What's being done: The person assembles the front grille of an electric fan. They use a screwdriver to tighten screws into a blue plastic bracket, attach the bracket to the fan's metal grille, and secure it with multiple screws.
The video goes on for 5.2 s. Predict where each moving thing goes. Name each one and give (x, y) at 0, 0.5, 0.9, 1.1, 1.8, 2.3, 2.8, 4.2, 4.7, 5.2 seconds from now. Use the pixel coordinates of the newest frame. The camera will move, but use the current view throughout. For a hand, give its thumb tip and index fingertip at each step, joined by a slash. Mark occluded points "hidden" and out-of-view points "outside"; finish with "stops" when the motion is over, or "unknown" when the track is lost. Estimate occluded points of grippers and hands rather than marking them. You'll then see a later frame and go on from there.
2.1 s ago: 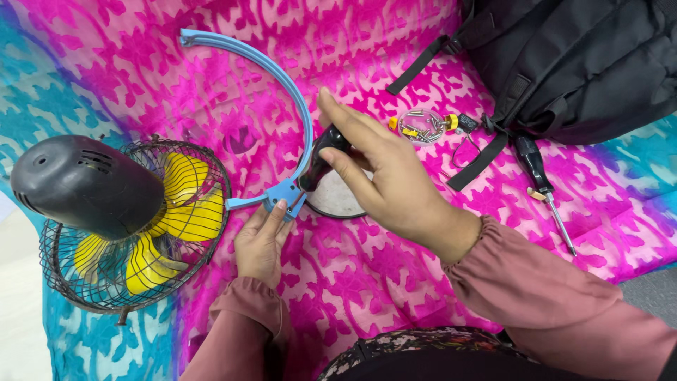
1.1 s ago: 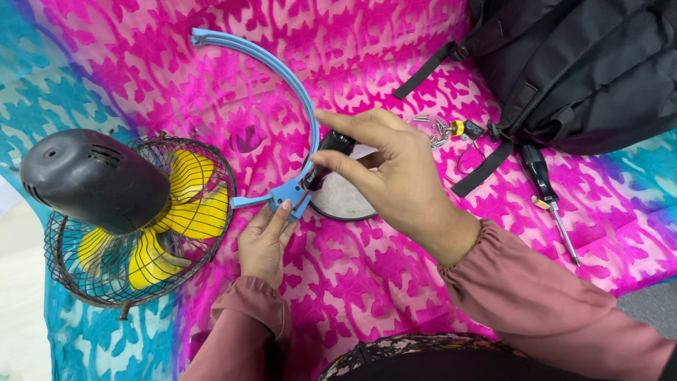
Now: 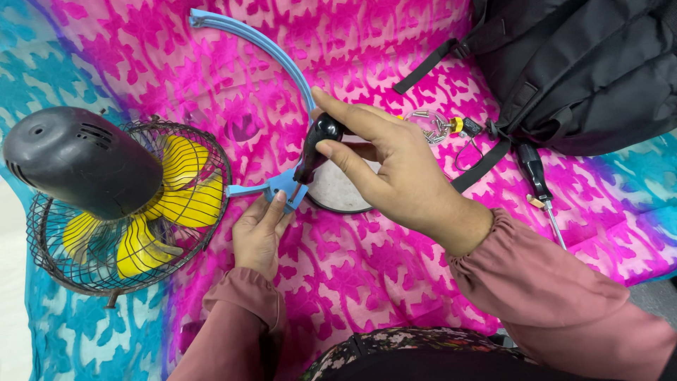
blue curved plastic bracket: (287, 183) (289, 182) (289, 182) (289, 185) (289, 183) (290, 183) (289, 184) (288, 185) (288, 181) (279, 170)
black-handled screwdriver: (314, 151) (326, 149) (327, 146) (326, 154) (323, 161) (324, 159) (330, 151) (315, 161) (337, 154) (334, 148)
left hand: (280, 196)/(284, 186) (281, 196)/(282, 187) (281, 196)/(283, 186) (282, 197)/(284, 187) (281, 195)/(285, 185) (282, 195)/(285, 186) (280, 197)/(285, 186) (286, 198)/(281, 185) (275, 196)/(279, 185) (268, 185)/(271, 176)
right hand: (322, 148)/(313, 89) (337, 132)/(332, 92) (339, 134)/(334, 94) (328, 139)/(331, 97) (326, 156)/(321, 115) (329, 147)/(321, 103) (344, 129)/(345, 71) (315, 140)/(303, 100) (350, 142)/(341, 96) (346, 134)/(339, 76)

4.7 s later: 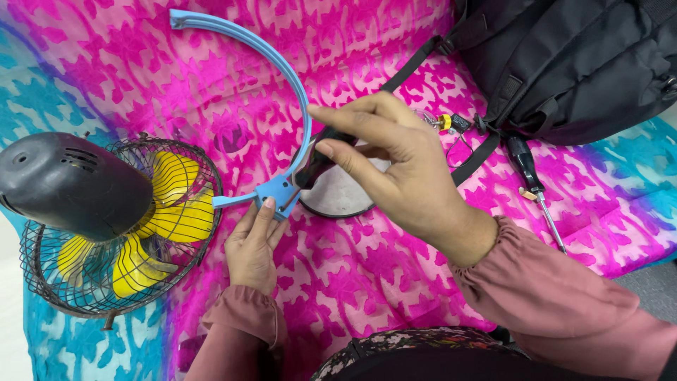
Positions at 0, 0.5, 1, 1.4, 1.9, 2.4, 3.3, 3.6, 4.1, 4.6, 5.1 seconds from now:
blue curved plastic bracket: (279, 189) (269, 180) (268, 181) (266, 183) (266, 183) (267, 183) (274, 184) (276, 190) (279, 191) stops
black-handled screwdriver: (316, 163) (311, 158) (308, 160) (337, 154) (326, 158) (307, 173) (307, 168) (304, 170) (298, 183) (310, 185) (318, 178)
left hand: (267, 205)/(271, 194) (259, 195)/(262, 186) (258, 197)/(260, 187) (258, 198)/(260, 188) (260, 198)/(261, 189) (260, 198)/(259, 187) (268, 199)/(268, 189) (270, 205)/(271, 191) (278, 207)/(279, 198) stops
right hand: (328, 151)/(316, 106) (322, 143)/(310, 88) (327, 148)/(319, 116) (373, 116)/(372, 97) (348, 135)/(348, 111) (325, 168)/(317, 141) (315, 163)/(308, 120) (311, 161)/(296, 115) (296, 187)/(283, 151) (314, 179)/(303, 146) (329, 170)/(329, 123)

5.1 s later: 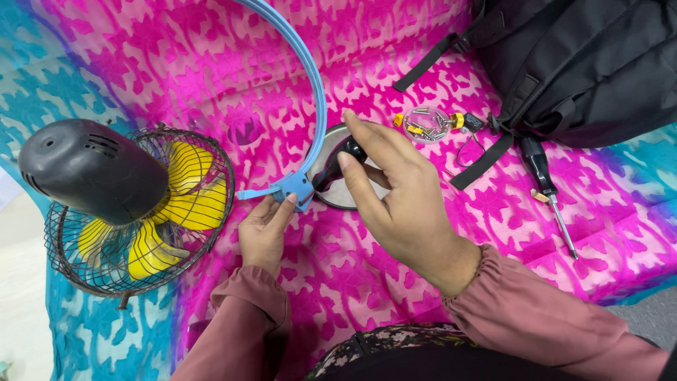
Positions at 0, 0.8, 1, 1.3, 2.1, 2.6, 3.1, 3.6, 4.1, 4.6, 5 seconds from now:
black-handled screwdriver: (333, 168) (340, 166) (338, 165) (343, 156) (332, 163) (323, 154) (327, 157) (332, 155) (344, 156) (348, 156) (342, 164)
right hand: (344, 161)/(346, 114) (351, 153)/(356, 121) (347, 148)/(346, 117) (362, 136)/(355, 89) (338, 152)/(334, 108) (338, 150)/(324, 94) (332, 144)/(327, 107) (341, 143)/(337, 94) (343, 155)/(350, 119) (351, 151)/(368, 123) (335, 168)/(350, 136)

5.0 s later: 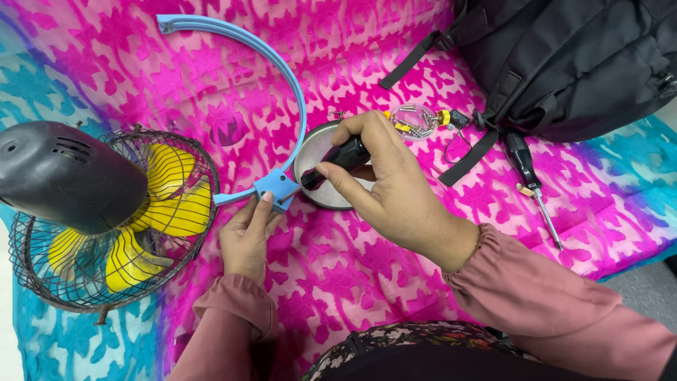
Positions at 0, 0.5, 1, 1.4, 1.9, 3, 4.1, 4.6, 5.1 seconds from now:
blue curved plastic bracket: (276, 184) (275, 185) (274, 184) (270, 185) (267, 185) (256, 194) (276, 177) (280, 169) (285, 162)
black-handled screwdriver: (329, 166) (319, 171) (319, 181) (321, 189) (330, 197) (376, 131) (326, 202) (321, 191) (321, 191)
left hand: (265, 196)/(269, 188) (267, 199)/(270, 189) (268, 199)/(269, 190) (265, 200)/(262, 190) (264, 201)/(260, 190) (237, 209)/(247, 206) (262, 188)/(263, 176) (267, 182)/(256, 166) (277, 180)/(263, 164)
right hand: (322, 170)/(337, 137) (315, 181)/(305, 126) (318, 178)/(319, 151) (336, 177)/(346, 176) (341, 187)/(382, 210) (409, 124)/(391, 160) (326, 218)/(338, 193) (412, 159)/(405, 150) (413, 155)/(408, 148)

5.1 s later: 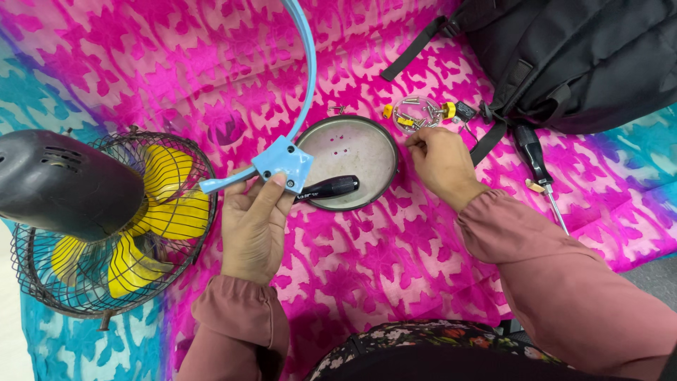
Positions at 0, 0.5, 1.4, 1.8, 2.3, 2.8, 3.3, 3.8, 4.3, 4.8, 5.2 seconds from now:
blue curved plastic bracket: (284, 160) (284, 164) (289, 163) (289, 162) (291, 162) (297, 158) (299, 158) (265, 162) (264, 163) (258, 162) (255, 164)
black-handled screwdriver: (317, 190) (317, 190) (317, 190) (317, 190) (317, 190) (317, 190) (317, 190) (317, 190) (311, 195) (338, 133) (285, 124)
small metal screw: (406, 145) (314, 149) (310, 153) (307, 155) (311, 157) (315, 150) (292, 150) (269, 150) (271, 152) (266, 153) (263, 154)
left hand: (275, 178)/(261, 162) (276, 180)/(262, 164) (286, 181)/(263, 162) (287, 180)/(265, 162) (289, 181)/(263, 163) (303, 172)/(273, 150) (294, 174)/(278, 153) (257, 177)/(254, 165) (255, 179)/(235, 168) (253, 175)/(228, 161) (251, 178)/(225, 164)
right hand: (416, 149)/(411, 143) (340, 146)/(328, 143) (312, 157)/(306, 151) (322, 155)/(311, 148) (325, 160)/(309, 153) (323, 148)/(312, 144) (325, 149)/(324, 137) (334, 173)/(343, 158) (333, 213)/(332, 181) (379, 130)/(387, 112) (367, 118)/(381, 100)

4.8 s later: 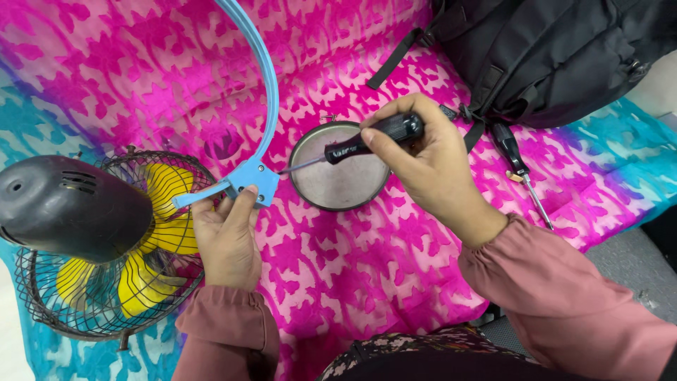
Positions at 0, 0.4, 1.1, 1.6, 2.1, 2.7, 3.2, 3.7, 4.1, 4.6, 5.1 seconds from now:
blue curved plastic bracket: (254, 177) (251, 178) (247, 177) (238, 183) (231, 178) (248, 156) (238, 163) (226, 161) (236, 170) (238, 173) (279, 182)
black-handled screwdriver: (354, 146) (333, 144) (335, 142) hidden (323, 169) (334, 176) (330, 172) (325, 167) (303, 169) (384, 137) (331, 182)
small metal screw: (261, 167) (259, 169) (256, 167) (246, 174) hidden hidden hidden (242, 154) (248, 161) (243, 163) (276, 169)
left hand: (250, 189)/(225, 177) (248, 193)/(221, 181) (245, 191)/(218, 181) (237, 197)/(206, 185) (243, 196)/(204, 182) (260, 190)/(240, 161) (254, 186)/(222, 164) (234, 176)/(199, 164) (234, 181)/(220, 169) (222, 188)/(225, 174) (257, 194)/(274, 177)
right hand: (371, 138)/(378, 121) (363, 128)/(374, 111) (362, 122)/(374, 106) (319, 163)/(325, 118) (357, 152)/(353, 140) (356, 190)/(348, 169) (355, 189)/(349, 169) (355, 186)/(344, 157) (333, 164)/(336, 162) (398, 142)/(396, 142) (325, 192)/(324, 179)

